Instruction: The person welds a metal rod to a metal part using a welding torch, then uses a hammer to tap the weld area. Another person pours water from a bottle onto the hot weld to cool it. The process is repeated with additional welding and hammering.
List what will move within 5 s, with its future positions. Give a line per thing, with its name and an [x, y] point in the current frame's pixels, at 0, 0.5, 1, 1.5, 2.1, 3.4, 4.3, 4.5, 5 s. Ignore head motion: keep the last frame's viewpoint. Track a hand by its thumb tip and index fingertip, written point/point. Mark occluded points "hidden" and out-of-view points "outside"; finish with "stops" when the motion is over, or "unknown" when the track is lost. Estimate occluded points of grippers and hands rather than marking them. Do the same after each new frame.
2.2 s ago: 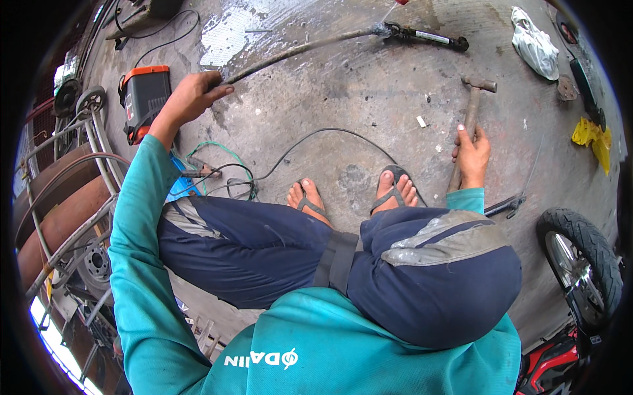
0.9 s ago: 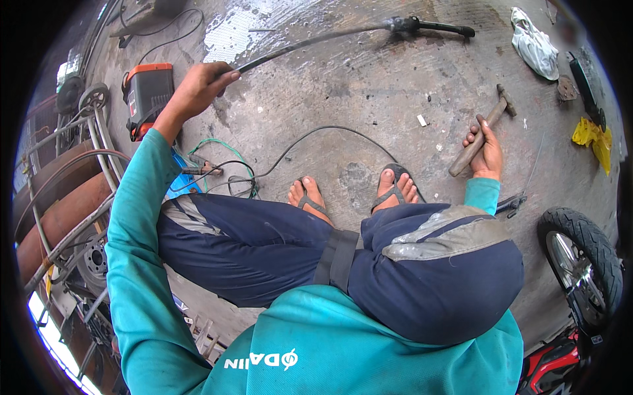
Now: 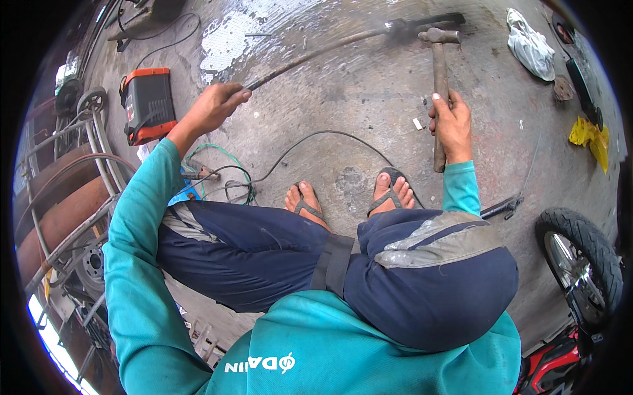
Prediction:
long metal rod with black jointed end: [334, 44] [331, 45] [327, 39] [328, 39] [326, 40] [322, 42] [317, 35] stops
wooden-handled hammer: [440, 84] [442, 99] [434, 94] [429, 90] [426, 87] [415, 57] [414, 56] [421, 52] [415, 57]
left hand: [248, 93]/[238, 101] [245, 91]/[237, 94] [242, 85]/[232, 86] [243, 85]/[231, 88] [243, 84]/[232, 82] [245, 80]/[228, 86] [243, 67]/[219, 76] [241, 68]/[218, 76] [242, 73]/[221, 79]
right hand: [434, 96]/[436, 94] [433, 110]/[437, 108] [428, 109]/[434, 102] [423, 108]/[429, 100] [420, 103]/[429, 94] [412, 73]/[421, 59] [415, 69]/[424, 58] [415, 65]/[423, 53] [414, 70]/[422, 62]

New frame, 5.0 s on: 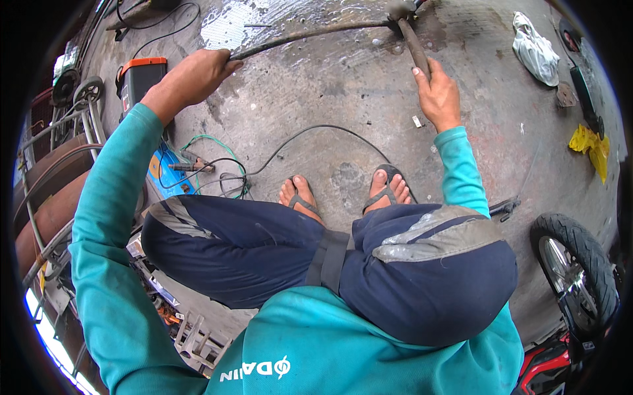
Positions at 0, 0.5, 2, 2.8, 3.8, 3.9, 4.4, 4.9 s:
long metal rod with black jointed end: [320, 31] [324, 34] [326, 42] stops
wooden-handled hammer: [418, 55] [415, 56] [486, 133] stops
left hand: [241, 63]/[219, 70] [243, 69]/[225, 73] [257, 77]/[238, 99] [258, 80]/[237, 98] [255, 75]/[233, 84] [255, 76]/[234, 83] [252, 77]/[237, 85] [250, 80]/[237, 86]
right hand: [416, 68]/[425, 60] [413, 70]/[423, 63] [474, 137]/[493, 133] stops

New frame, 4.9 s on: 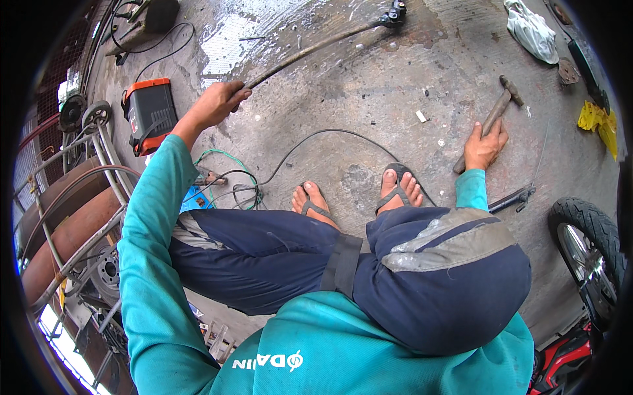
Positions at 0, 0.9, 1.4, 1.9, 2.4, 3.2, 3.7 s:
long metal rod with black jointed end: [318, 45] [344, 48] [347, 47] [349, 45] [350, 45] [347, 53] [314, 13]
wooden-handled hammer: [491, 119] [491, 119] [492, 118] [496, 120] [463, 81] [455, 87] [485, 105]
left hand: [250, 92]/[238, 99] [252, 95]/[240, 88] [257, 97]/[252, 89] [269, 86]/[255, 101] [267, 85]/[254, 91] [263, 86]/[248, 86] [237, 10]/[237, 11]

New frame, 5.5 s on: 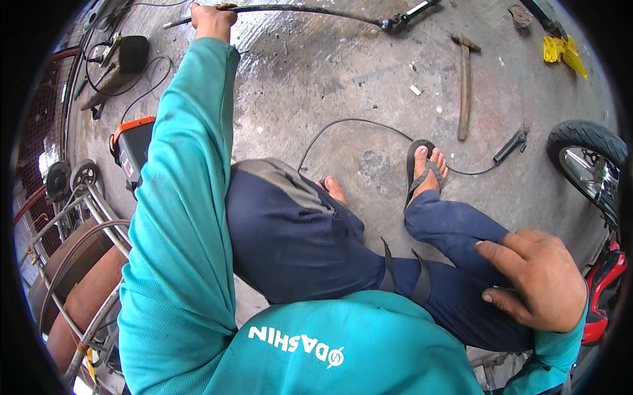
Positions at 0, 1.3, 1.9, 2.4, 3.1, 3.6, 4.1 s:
long metal rod with black jointed end: [312, 10] [325, 62] [329, 71] [331, 69] [331, 71] [340, 71] [337, 69]
left hand: [208, 1]/[216, 7] [230, 92]/[233, 86] [238, 98]/[245, 97] [237, 100]/[236, 95] [241, 101]/[246, 98] [236, 107]/[246, 105] [238, 110]/[245, 108]
right hand: [492, 302]/[491, 248] [485, 275]/[469, 213] [479, 266]/[464, 208] [478, 261]/[465, 207] [479, 261]/[465, 205] [484, 264]/[462, 203] [485, 264]/[464, 201]

